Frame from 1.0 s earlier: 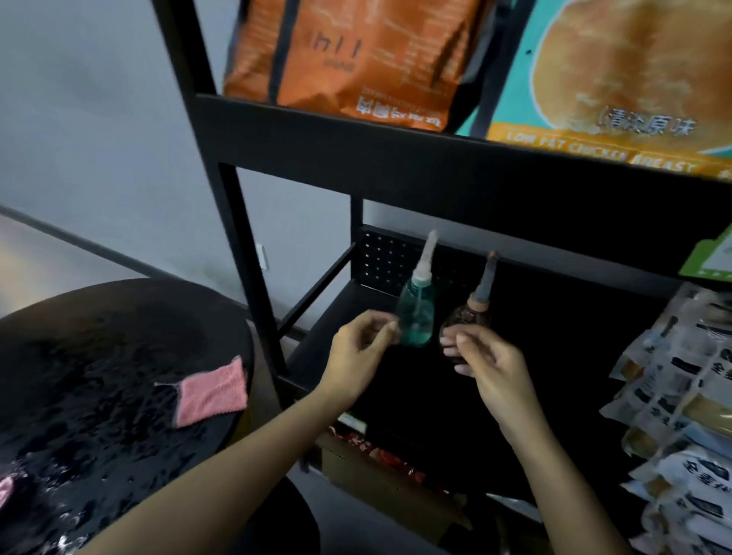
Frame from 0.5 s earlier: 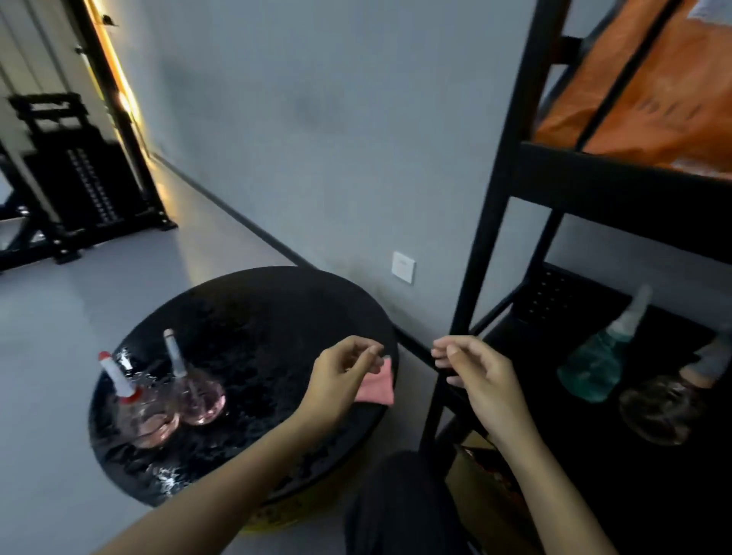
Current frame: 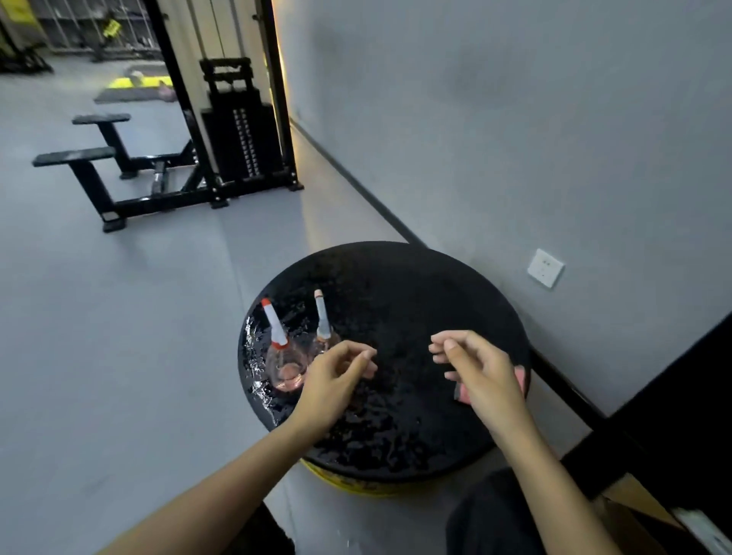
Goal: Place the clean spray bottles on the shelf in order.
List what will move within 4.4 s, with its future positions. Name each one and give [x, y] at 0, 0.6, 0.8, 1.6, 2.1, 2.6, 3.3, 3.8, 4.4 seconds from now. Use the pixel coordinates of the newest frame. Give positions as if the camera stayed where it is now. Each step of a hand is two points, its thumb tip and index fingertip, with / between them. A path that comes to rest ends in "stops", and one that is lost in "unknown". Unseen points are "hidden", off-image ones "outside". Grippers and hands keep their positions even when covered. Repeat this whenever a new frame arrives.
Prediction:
pink spray bottle with grey head and peach nozzle: [325, 336] [325, 336] [329, 346] [343, 338] [430, 351] [654, 453] outside outside outside
left hand: [367, 353]/[374, 355] [333, 357]/[314, 328] [336, 346]/[317, 316] [353, 332]/[347, 316] [447, 336]/[442, 310] [682, 448]/[665, 389] outside outside outside
right hand: [446, 343]/[432, 340] [381, 355]/[368, 354] [385, 354]/[372, 354] [411, 346]/[398, 344] [508, 342]/[494, 339] outside outside outside outside

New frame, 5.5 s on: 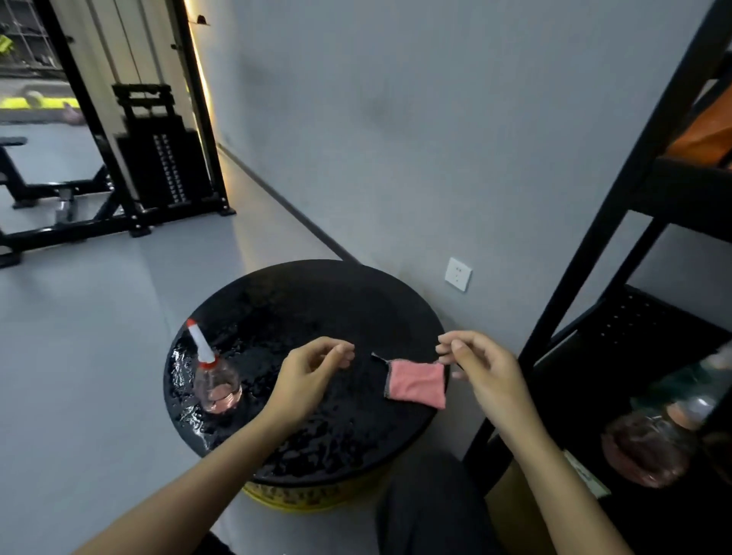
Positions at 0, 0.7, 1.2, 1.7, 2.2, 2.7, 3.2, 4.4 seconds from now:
clear spray bottle with white head and red nozzle: [215, 378] [215, 378] [216, 377] [216, 375] [266, 348] [414, 342] [671, 462] outside
left hand: [342, 346]/[355, 351] [203, 377]/[208, 369] [221, 374]/[209, 354] [215, 362]/[216, 350] [272, 331]/[270, 317] [425, 318]/[427, 302] [708, 429]/[721, 415] outside
right hand: [455, 343]/[440, 341] [311, 348]/[299, 349] [300, 359]/[287, 361] [316, 362]/[304, 364] [366, 345]/[354, 345] [505, 345]/[491, 341] outside outside

